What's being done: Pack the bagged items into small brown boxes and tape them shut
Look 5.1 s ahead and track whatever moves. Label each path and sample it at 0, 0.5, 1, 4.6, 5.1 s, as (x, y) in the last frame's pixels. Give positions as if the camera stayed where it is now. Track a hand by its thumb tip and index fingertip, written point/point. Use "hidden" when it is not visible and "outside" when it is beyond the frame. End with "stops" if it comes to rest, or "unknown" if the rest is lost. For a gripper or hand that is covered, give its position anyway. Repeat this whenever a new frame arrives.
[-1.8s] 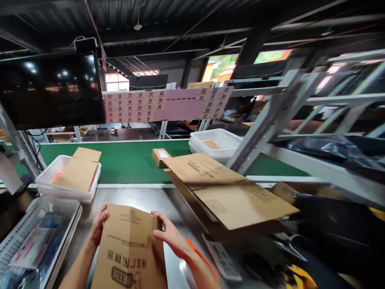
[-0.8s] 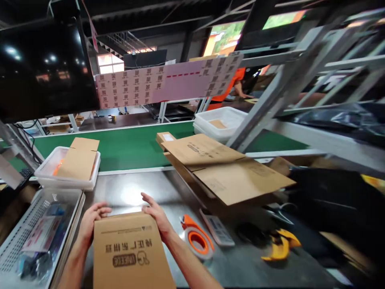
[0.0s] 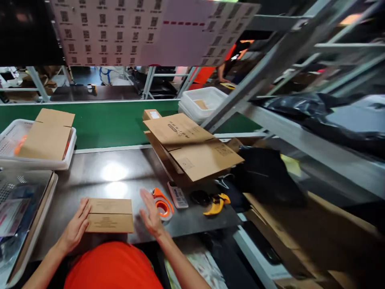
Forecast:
small brown cardboard box: (109, 216) (124, 214) (122, 215) (114, 196) (112, 209)
orange tape dispenser: (162, 206) (149, 196) (112, 213) hidden hidden
left hand: (87, 218)/(92, 204) (93, 218)/(96, 204) (94, 217)/(99, 208) (86, 226)/(86, 211) (20, 222)/(21, 210)
right hand: (141, 210)/(141, 193) (158, 193)/(162, 188) (133, 218)/(126, 216) unknown

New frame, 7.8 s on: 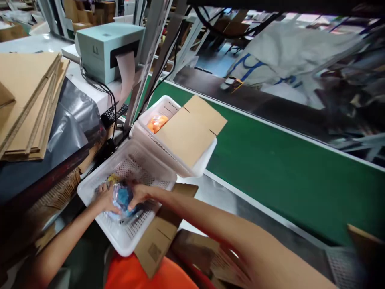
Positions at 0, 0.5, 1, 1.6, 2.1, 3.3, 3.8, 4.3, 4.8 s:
small brown cardboard box: (205, 258) (205, 258) (205, 258) (205, 258) (205, 258) (205, 258) (205, 258) (193, 252) (189, 246)
bunch of bagged blue items: (123, 199) (122, 203) (120, 196) outside outside (220, 285) stops
small bagged blue item: hidden hidden hidden (167, 202) (167, 202) hidden outside outside hidden
small bagged pale blue item: hidden hidden hidden (145, 225) (145, 225) (131, 206) (120, 217) outside outside
left hand: (119, 213)/(112, 184) (121, 216)/(115, 187) (119, 202)/(121, 188) outside outside/(263, 283) (127, 208)/(133, 203) (117, 224)/(124, 209) outside outside/(222, 263)
right hand: (129, 210)/(125, 180) (130, 223)/(121, 185) (129, 204)/(125, 188) outside outside unknown

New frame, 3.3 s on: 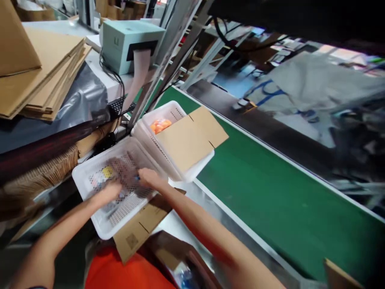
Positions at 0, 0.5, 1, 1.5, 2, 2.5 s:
small brown cardboard box: (177, 261) (177, 261) (167, 247) (165, 241) (171, 244) (170, 260)
small bagged pale blue item: (120, 193) (107, 201) (222, 284) outside hidden hidden
left hand: (117, 194)/(122, 191) (104, 206)/(113, 195) outside/(226, 280) outside/(192, 257) (193, 272)/(207, 262) (179, 266)/(189, 270)

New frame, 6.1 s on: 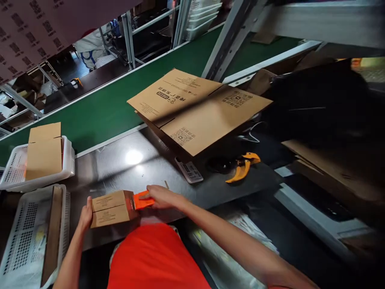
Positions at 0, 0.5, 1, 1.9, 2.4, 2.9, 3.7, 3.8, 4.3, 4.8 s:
small brown cardboard box: (112, 209) (107, 214) (103, 219) (59, 229) stops
orange tape dispenser: (143, 201) (144, 209) (167, 190) hidden hidden hidden (142, 204) stops
white shipping label: (35, 257) (35, 257) (35, 257) (49, 243) (41, 218) (86, 228) (91, 231) (90, 228) (99, 240) (109, 228)
right hand: (151, 204)/(140, 197) (145, 211)/(137, 206) (165, 189)/(158, 179) unknown

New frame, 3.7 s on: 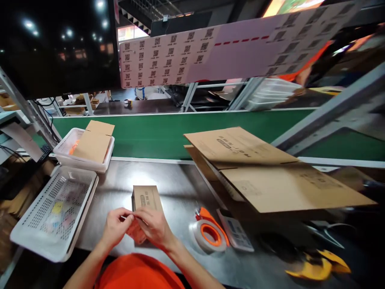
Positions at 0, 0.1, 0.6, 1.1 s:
white shipping label: (136, 228) (133, 225) (141, 242) (142, 238)
left hand: (135, 214)/(137, 217) (135, 216)/(137, 218) (139, 222)/(138, 229) (127, 230)/(124, 236)
right hand: (137, 215)/(132, 216) (137, 216)/(132, 217) (140, 223)/(137, 226) (156, 229)/(155, 232)

